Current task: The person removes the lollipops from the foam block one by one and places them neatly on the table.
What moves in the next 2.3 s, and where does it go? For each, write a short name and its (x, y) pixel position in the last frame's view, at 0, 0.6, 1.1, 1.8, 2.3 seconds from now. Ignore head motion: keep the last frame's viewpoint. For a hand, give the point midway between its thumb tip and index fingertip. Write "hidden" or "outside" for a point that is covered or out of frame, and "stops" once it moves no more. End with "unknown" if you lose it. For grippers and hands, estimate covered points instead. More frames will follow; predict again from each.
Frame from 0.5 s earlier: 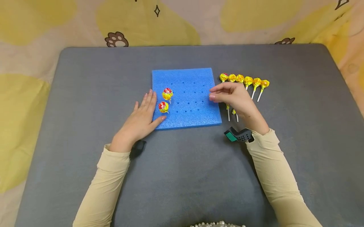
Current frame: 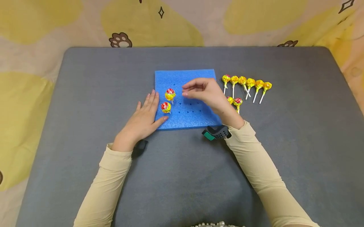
yellow and red wrapped lollipop: (170, 95) (170, 96) (169, 97) (173, 94) (179, 90)
right hand: (182, 91) (170, 94) (173, 92) (171, 94) (178, 89)

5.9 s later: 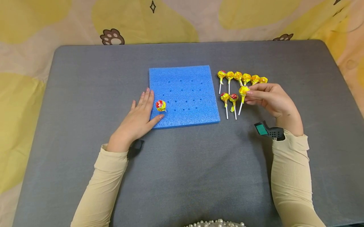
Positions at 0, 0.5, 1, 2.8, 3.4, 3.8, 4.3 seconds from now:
right hand: (245, 92) (243, 98) (243, 99) (244, 98) (240, 95) (214, 97) (180, 103)

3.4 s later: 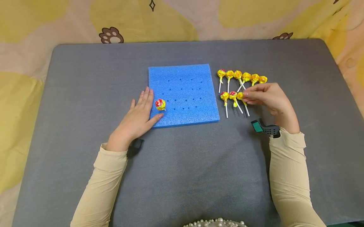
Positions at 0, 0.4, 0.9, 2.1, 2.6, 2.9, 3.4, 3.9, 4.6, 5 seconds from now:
yellow and red wrapped lollipop: (160, 105) (160, 105) (160, 105) (161, 103) (162, 102) (164, 100) (168, 97) (183, 102) (204, 104) (214, 103)
right hand: (240, 94) (214, 95) (179, 102) (160, 103) (161, 102) (163, 99) (167, 96) (183, 100) (204, 102) (215, 99)

